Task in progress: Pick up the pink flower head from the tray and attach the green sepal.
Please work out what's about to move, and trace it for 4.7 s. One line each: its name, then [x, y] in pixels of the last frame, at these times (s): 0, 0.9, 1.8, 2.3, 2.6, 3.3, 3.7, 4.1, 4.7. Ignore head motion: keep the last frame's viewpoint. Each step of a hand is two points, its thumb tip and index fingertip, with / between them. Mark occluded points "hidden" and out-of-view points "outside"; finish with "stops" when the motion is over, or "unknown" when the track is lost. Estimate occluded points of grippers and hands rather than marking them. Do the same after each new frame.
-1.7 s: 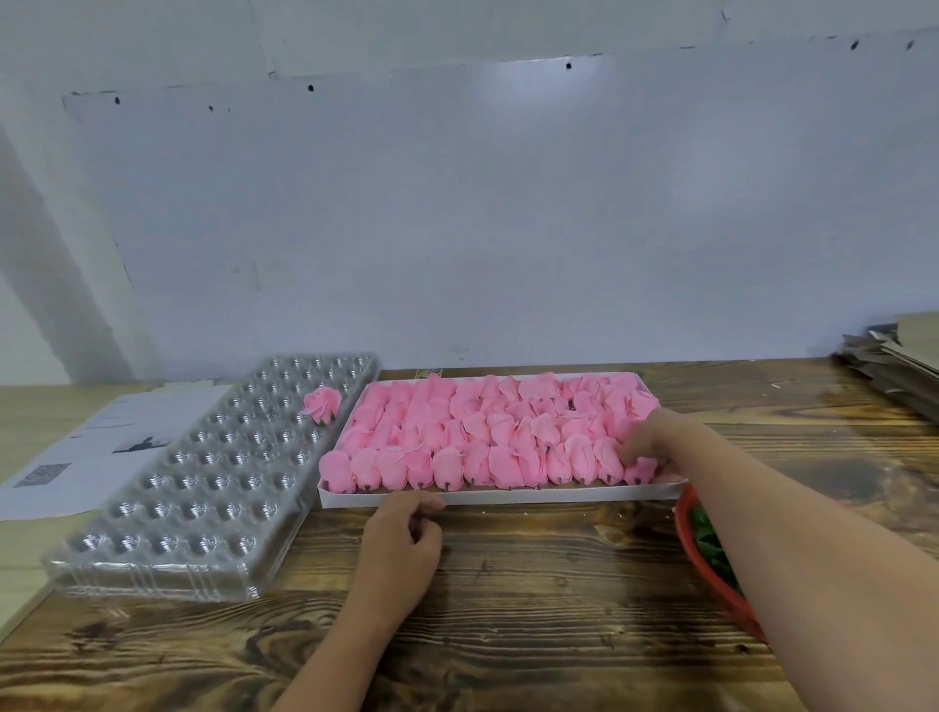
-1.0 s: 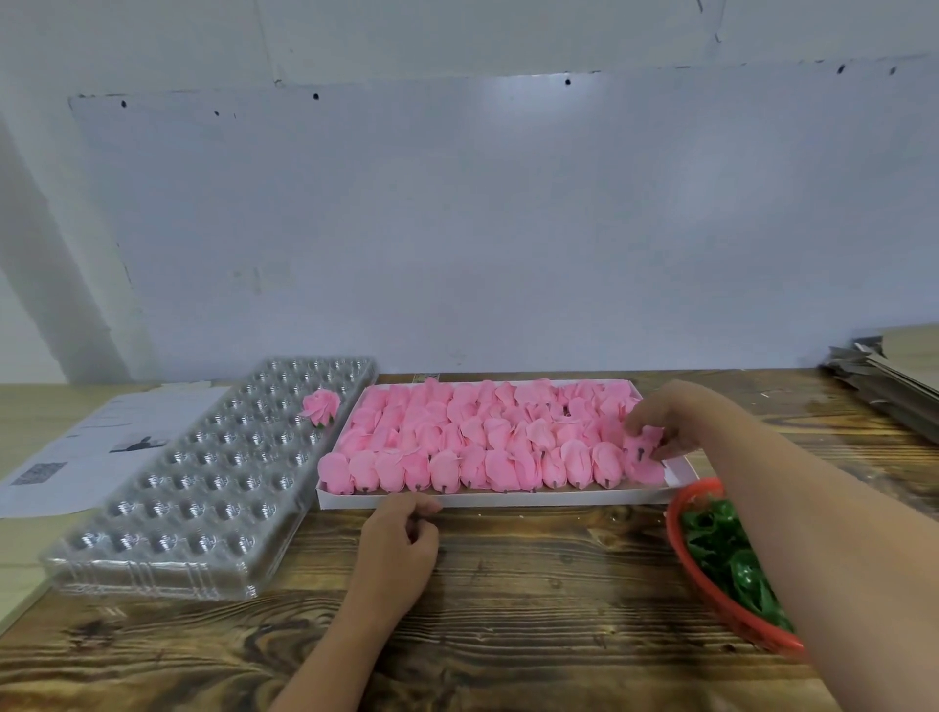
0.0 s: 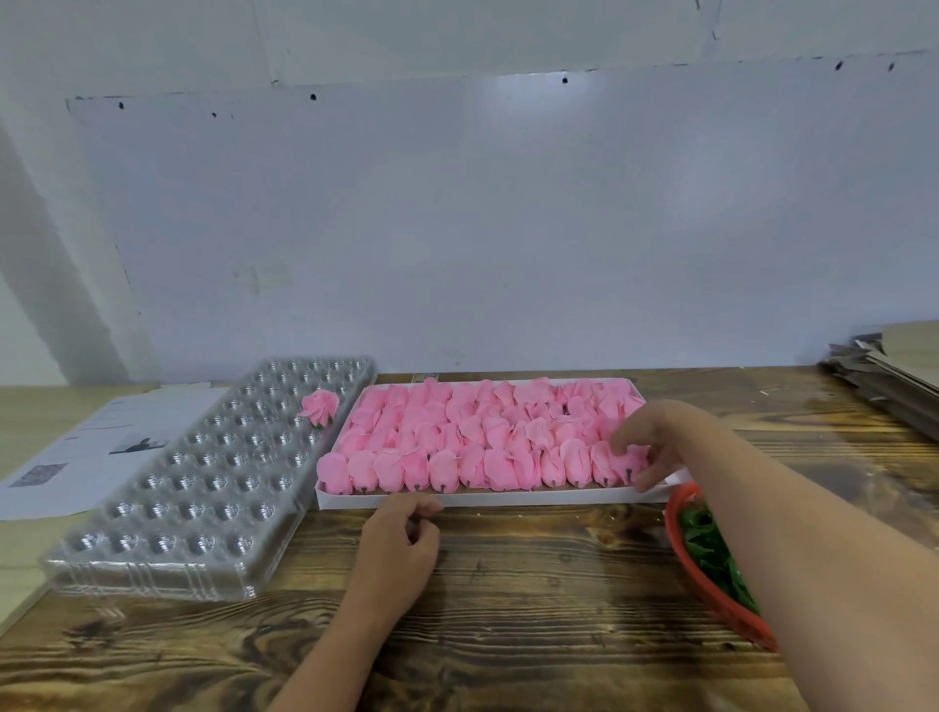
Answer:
pink flower head: [632, 464] [632, 461] [569, 477] [536, 467] [509, 469] [524, 480] [528, 488] [529, 495] [515, 501]
left hand: [426, 525]/[443, 504] [426, 526]/[444, 506] [556, 455]/[575, 476] [538, 446]/[547, 455] [502, 438]/[534, 452] [534, 442]/[538, 445] [536, 441]/[564, 452] [534, 444]/[559, 455] [514, 441]/[546, 455]
right hand: [620, 452]/[633, 425] [620, 456]/[630, 433] [556, 471]/[571, 466] [519, 485]/[526, 458] [514, 497]/[527, 466] [507, 496]/[513, 452] [517, 505]/[515, 473] [517, 513]/[520, 469] [505, 522]/[499, 473]

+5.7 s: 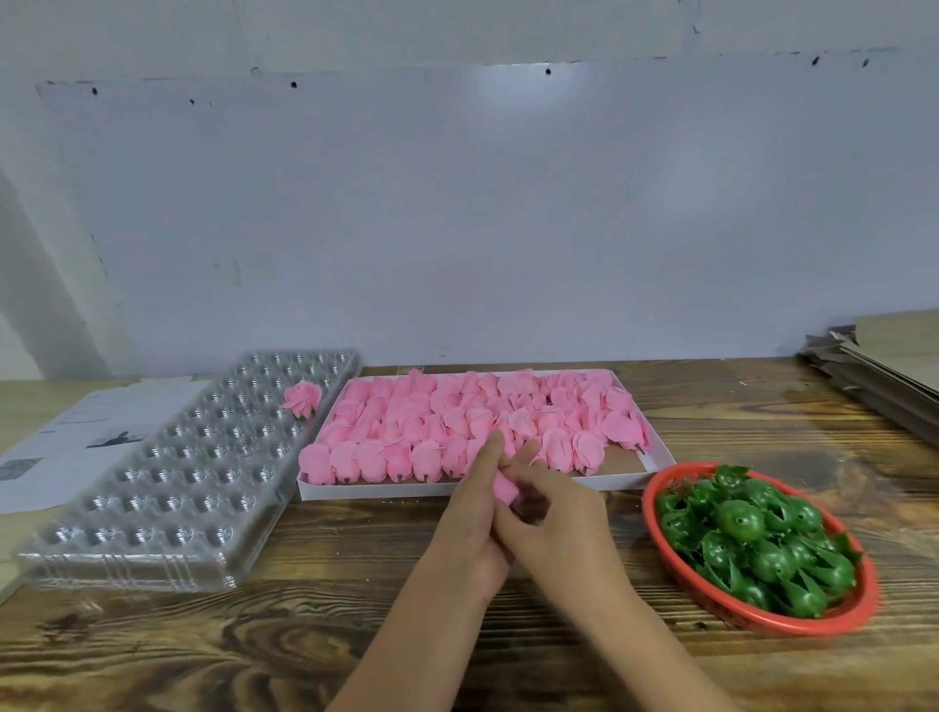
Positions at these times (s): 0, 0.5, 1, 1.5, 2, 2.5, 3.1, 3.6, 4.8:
pink flower head: [505, 487] [501, 494] [444, 492] [441, 495] [452, 492] [475, 484] [492, 492] [498, 495] [504, 496]
green plastic sepal: [739, 520] [739, 520] [739, 520] [745, 507] [654, 453] [532, 510] [514, 511] [514, 509] [518, 498]
left hand: [508, 435]/[533, 447] [499, 436]/[538, 454] [447, 446]/[443, 467] [440, 447]/[440, 471] [442, 442]/[452, 464] [452, 428]/[456, 434] [470, 430]/[492, 421] [476, 433]/[505, 428] [473, 441]/[522, 435]
right hand: [491, 500]/[492, 454] [491, 517]/[488, 486] [722, 505]/[719, 467] [727, 519]/[717, 478] [647, 474]/[645, 439] [537, 528]/[534, 491] [515, 524]/[503, 485] [513, 523]/[513, 495] [515, 516]/[519, 483]

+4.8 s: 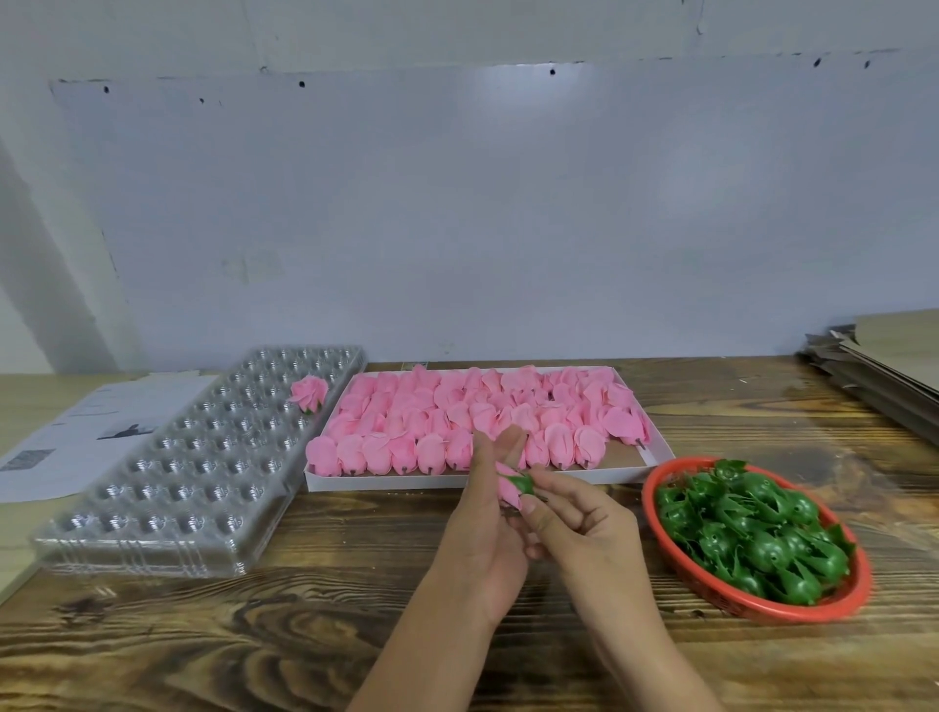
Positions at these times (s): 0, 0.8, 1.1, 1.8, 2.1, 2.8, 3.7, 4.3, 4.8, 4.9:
pink flower head: [508, 486] [512, 491] [511, 493] [533, 490] [536, 495] [538, 500] [534, 500] stops
green plastic sepal: [521, 487] [527, 489] [523, 488] [550, 478] [556, 490] [562, 500] [558, 511] [554, 514] [556, 497] [555, 497]
left hand: [477, 433]/[525, 427] [491, 437]/[536, 432] [487, 434]/[530, 430] [534, 447]/[529, 421] [538, 493]/[543, 448] [560, 555]/[539, 440] [556, 524]/[551, 462] [538, 510]/[547, 477] [551, 498]/[547, 462] [543, 498]/[542, 462]
right hand: [518, 505]/[522, 473] [519, 515]/[525, 477] [526, 503]/[518, 481] [558, 489]/[544, 472] [564, 493]/[551, 470] [563, 497]/[547, 480] [557, 497]/[541, 490] [556, 498]/[539, 487] [560, 497]/[548, 477] [558, 501]/[546, 480]

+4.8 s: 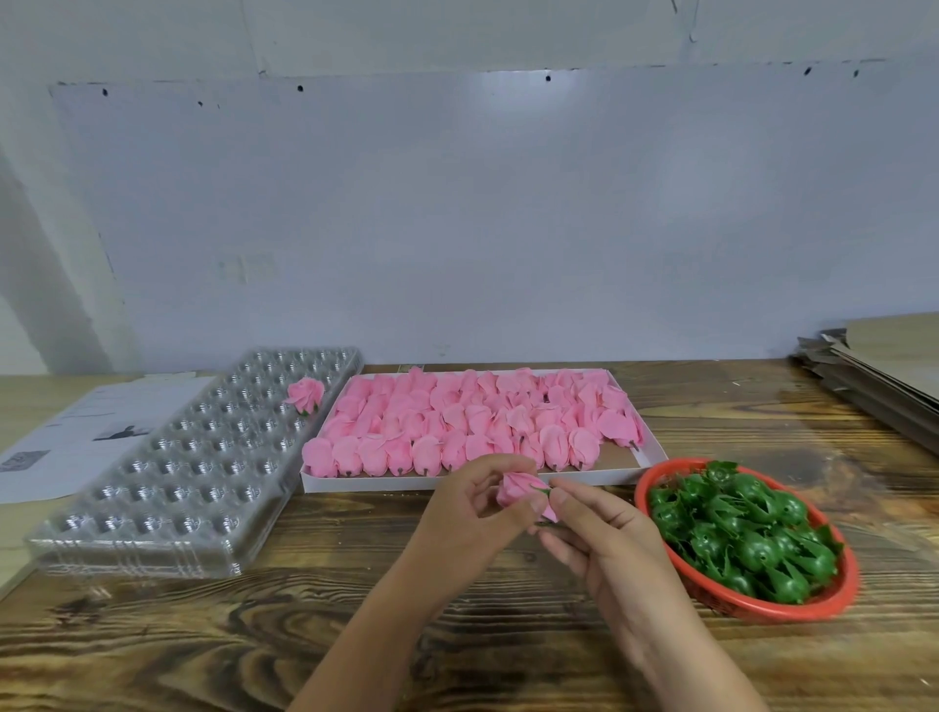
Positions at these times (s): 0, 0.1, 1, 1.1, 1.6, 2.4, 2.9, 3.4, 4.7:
pink flower head: [524, 495] [523, 496] [511, 493] [516, 496] [516, 508] [516, 505] [511, 508] [527, 522] [537, 525]
left hand: [544, 498]/[541, 463] [537, 499]/[536, 463] [566, 508]/[561, 482] [574, 519]/[562, 478] [577, 526]/[567, 465] [577, 516]/[561, 449] [574, 503]/[580, 503] [546, 458]/[557, 442] [536, 508]/[559, 474]
right hand: [553, 498]/[541, 478] [551, 501]/[539, 480] [534, 504]/[503, 499] [533, 507]/[503, 502] [535, 525]/[493, 518] [507, 551]/[498, 494] [505, 554]/[492, 520] [504, 547]/[490, 515] [514, 550]/[496, 518]

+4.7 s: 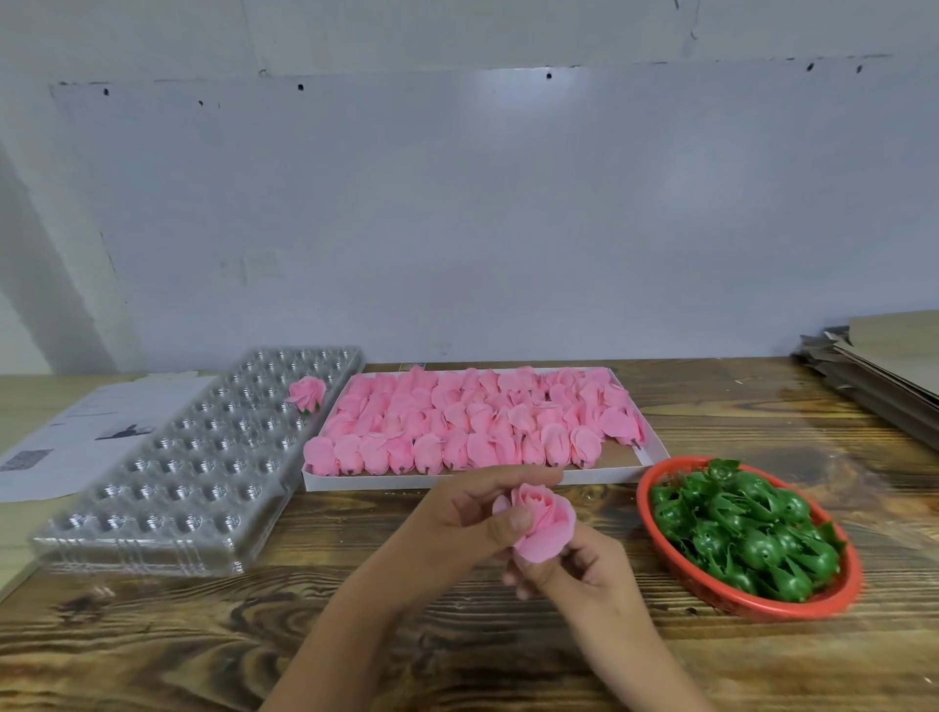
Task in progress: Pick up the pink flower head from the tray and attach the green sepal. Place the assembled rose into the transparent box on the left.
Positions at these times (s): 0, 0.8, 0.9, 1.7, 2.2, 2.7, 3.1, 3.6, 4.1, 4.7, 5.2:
pink flower head: [538, 523] [524, 520] [529, 521] [512, 515] [506, 518] [490, 517] [406, 470] [247, 383] [270, 380] [277, 387] [283, 388]
left hand: [537, 506]/[561, 472] [580, 541]/[582, 525] [584, 551]/[585, 506] [560, 572]/[543, 456] [547, 563]/[539, 460] [520, 551]/[507, 450] [434, 501]/[413, 415] [268, 399]/[240, 356] [286, 396]/[259, 361] [289, 399]/[265, 372] [290, 398]/[274, 375]
right hand: [515, 548]/[497, 516] [513, 560]/[492, 537] [515, 557]/[489, 536] [507, 558]/[493, 510] [509, 569]/[495, 519] [489, 571]/[477, 523] [451, 600]/[483, 515] [497, 588]/[506, 533] [492, 597]/[490, 543] [499, 598]/[499, 528] [493, 589]/[494, 522]

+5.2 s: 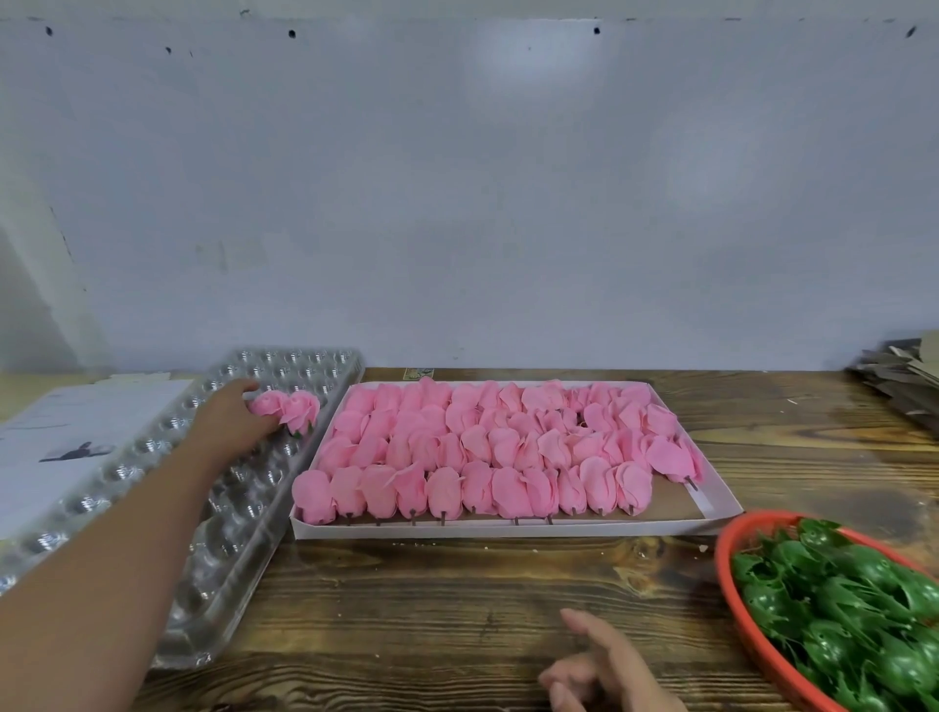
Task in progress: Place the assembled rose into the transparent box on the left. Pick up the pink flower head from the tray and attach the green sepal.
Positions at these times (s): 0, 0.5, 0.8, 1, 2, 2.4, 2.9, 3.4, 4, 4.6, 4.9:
pink flower head: [634, 486] [634, 486] [634, 486] [634, 486] [634, 486] [635, 488] [628, 491] [643, 480] [641, 479] [611, 505] hidden
left hand: [276, 416]/[258, 386] [274, 425]/[243, 376] [265, 420]/[226, 374] [340, 469]/[340, 423] [440, 557]/[434, 577] [436, 555]/[430, 575] [430, 553]/[424, 571] [430, 553]/[423, 573] [433, 549]/[428, 565] [603, 488]/[603, 493] [627, 489]/[607, 499]
right hand: [542, 705]/[549, 624] [547, 702]/[542, 642] [553, 688]/[553, 629] [557, 686]/[550, 639] [728, 482]/[725, 482] [638, 479]/[655, 475] [624, 491]/[634, 492] [642, 483]/[649, 479] [637, 476]/[646, 469] [608, 496]/[610, 509] [595, 525]/[601, 505]

